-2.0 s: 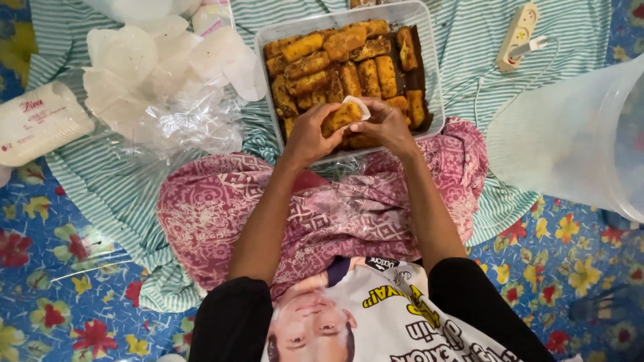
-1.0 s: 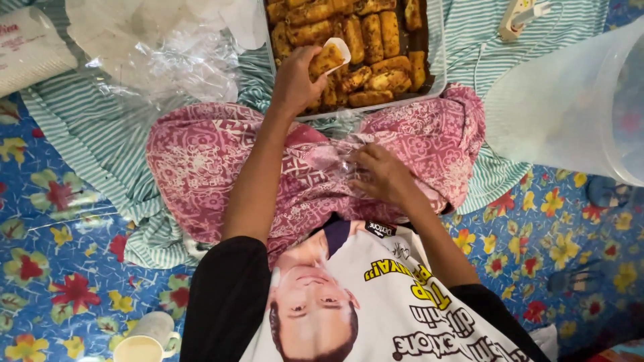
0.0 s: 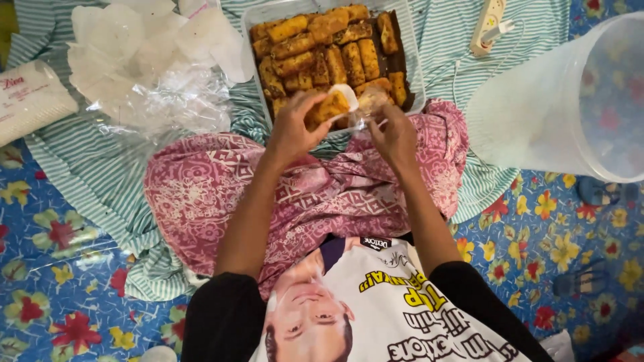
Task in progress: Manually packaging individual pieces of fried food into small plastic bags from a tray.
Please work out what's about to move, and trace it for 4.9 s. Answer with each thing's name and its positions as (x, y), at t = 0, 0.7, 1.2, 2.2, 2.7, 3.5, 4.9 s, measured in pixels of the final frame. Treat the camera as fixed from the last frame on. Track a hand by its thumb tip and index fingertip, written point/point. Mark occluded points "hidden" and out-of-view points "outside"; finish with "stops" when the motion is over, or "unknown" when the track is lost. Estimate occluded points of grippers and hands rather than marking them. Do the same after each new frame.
fried food piece in white paper liner: (331, 106) (335, 124) (335, 126) (337, 123) (333, 123) (344, 119) (364, 109)
small clear plastic bag: (369, 105) (362, 101) (371, 92) (381, 102) (379, 99) (378, 98) (390, 87)
left hand: (329, 124)/(326, 97) (334, 139)/(334, 115) (328, 141)/(334, 118) (337, 138)/(338, 112) (337, 135)/(335, 110) (345, 130)/(341, 103) (349, 134)/(354, 111)
right hand: (369, 124)/(372, 117) (357, 116)/(358, 111) (356, 121)/(361, 123) (359, 129)/(364, 129) (376, 131)/(366, 144) (394, 100)/(367, 84) (381, 86)/(373, 77)

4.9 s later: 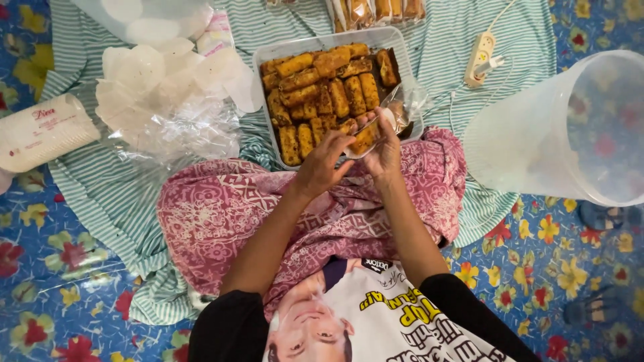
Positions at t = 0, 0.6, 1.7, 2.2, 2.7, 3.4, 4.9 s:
fried food piece in white paper liner: (366, 136) (375, 125) (346, 124) (344, 136) (338, 136) (357, 140) (376, 124)
small clear plastic bag: (390, 116) (382, 117) (347, 122) (344, 136) (338, 138) (356, 145) (370, 139)
left hand: (353, 158)/(357, 138) (356, 155)/(349, 138) (349, 143)/(339, 136) (344, 154)/(345, 138) (339, 150)/(338, 137) (355, 162)/(363, 153) (366, 183)/(365, 164)
right hand: (382, 115)/(375, 107) (360, 128)/(354, 125) (331, 143)/(330, 144) (329, 153)/(328, 156) (355, 143)/(329, 156) (372, 125)/(348, 126) (361, 135)/(361, 129)

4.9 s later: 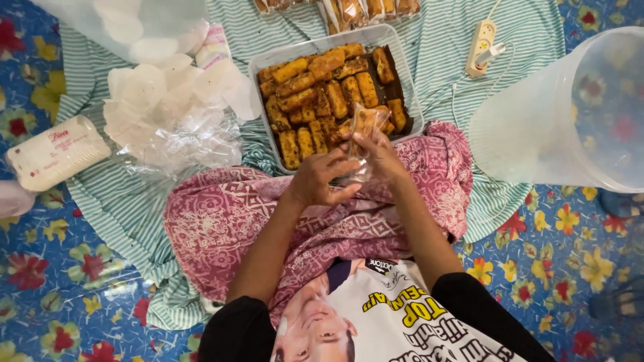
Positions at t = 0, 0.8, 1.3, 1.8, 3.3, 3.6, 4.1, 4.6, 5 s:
fried food piece in white paper liner: (367, 125) (342, 166) (339, 165) (340, 164) (355, 139) (361, 136) (362, 137) (343, 165) (343, 167)
small clear plastic bag: (362, 141) (351, 172) (348, 169) (349, 167) (365, 135) (370, 131) (364, 127) (339, 154) (339, 155)
left hand: (359, 184)/(357, 166) (337, 144)/(339, 146) (329, 142)/(329, 151) (327, 141)/(326, 148) (345, 156)/(336, 137) (349, 157)/(339, 138) (343, 150)/(332, 140) (321, 134)/(322, 133) (306, 128)/(307, 128)
right hand: (354, 137)/(354, 131) (348, 177)/(341, 148) (353, 177)/(351, 163) (350, 163)/(355, 168) (380, 161)/(367, 135) (338, 134)/(347, 125) (339, 156)/(349, 144) (336, 189)/(337, 170) (335, 193)/(336, 175)

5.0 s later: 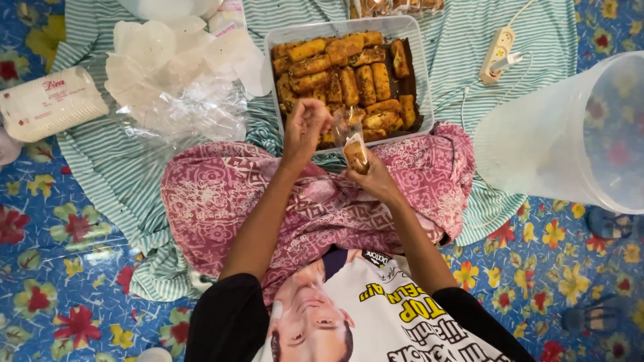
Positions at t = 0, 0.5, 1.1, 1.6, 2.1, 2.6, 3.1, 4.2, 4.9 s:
fried food piece in white paper liner: (355, 154) (359, 156) (367, 156) (371, 153) (373, 155) (368, 156) (363, 144) (358, 133) (356, 128)
small clear plastic bag: (352, 142) (357, 144) (365, 145) (368, 142) (372, 152) (368, 155) (363, 144) (358, 133) (356, 128)
left hand: (326, 109)/(325, 108) (341, 125)/(331, 100) (354, 150)/(348, 110) (334, 118)/(330, 101) (358, 143)/(378, 134) (353, 142)/(362, 136) (352, 134)/(358, 125) (360, 138)/(354, 126) (354, 128)/(343, 108)
right hand: (343, 179)/(347, 161) (344, 188)/(350, 175) (351, 183)/(358, 171) (358, 179)/(363, 169) (364, 185)/(364, 168) (356, 185)/(361, 165) (340, 168)/(356, 143) (335, 155)/(350, 127) (358, 137)/(359, 123)

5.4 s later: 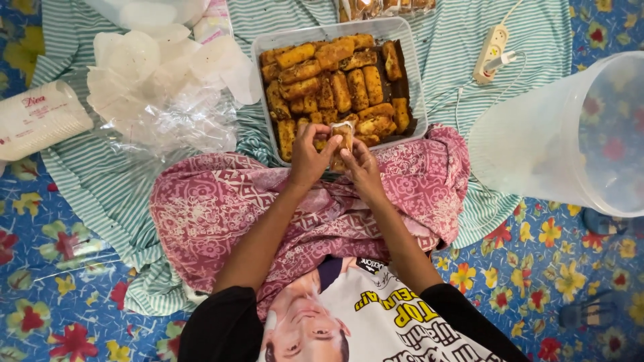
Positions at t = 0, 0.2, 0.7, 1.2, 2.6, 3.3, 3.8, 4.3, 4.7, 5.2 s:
fried food piece in white paper liner: (341, 144) (339, 145) (341, 137) (339, 108) (325, 9) (336, 2) stops
small clear plastic bag: (341, 144) (339, 145) (341, 137) (339, 108) (325, 9) (336, 2) stops
small clear plastic bag: hidden hidden hidden hidden hidden hidden hidden hidden (195, 110) (250, 93)
left hand: (338, 135)/(327, 128) (338, 135)/(321, 123) (344, 135)/(337, 135) (347, 99)/(339, 100) (323, 0)/(318, 7) (337, 67)/(328, 77) (300, 107)/(293, 100) (193, 117)/(163, 109) (177, 94)/(174, 91) (190, 79)/(189, 75)
right hand: (342, 151)/(343, 136) (340, 151)/(340, 137) (342, 143)/(342, 136) (362, 125)/(359, 110) (404, 99)/(395, 90) (391, 107)/(390, 96) (369, 119)/(370, 113) (370, 122)/(371, 118) (370, 122)/(372, 119) (352, 127)/(355, 110)

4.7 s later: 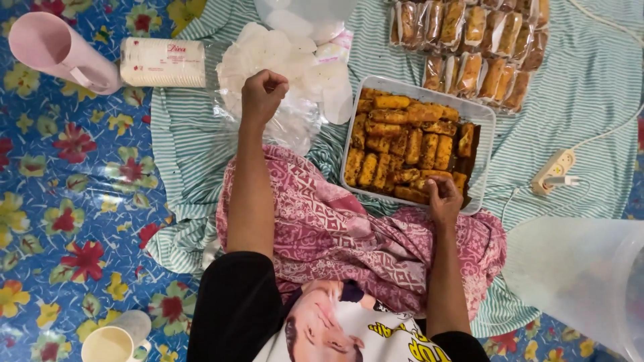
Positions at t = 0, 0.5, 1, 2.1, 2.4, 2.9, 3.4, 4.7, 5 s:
small clear plastic bag: (292, 106) (351, 111) (384, 135) (426, 176) (440, 199) (461, 208) (454, 208) (451, 203) (441, 195)
left hand: (286, 87)/(285, 84) (313, 81)/(312, 77) (349, 124)/(346, 95) (398, 166)/(396, 176) (429, 196)/(424, 203) (457, 208)/(441, 221) (451, 199)/(436, 214) (483, 226)/(473, 224) (467, 220)/(461, 218)
right hand: (428, 178)/(430, 175) (415, 175)/(423, 162) (404, 153)/(408, 156) (446, 189)/(444, 188) (466, 206)/(460, 196) (468, 216)/(468, 207) (465, 214)/(464, 207) (477, 226)/(468, 213) (459, 222)/(461, 212)

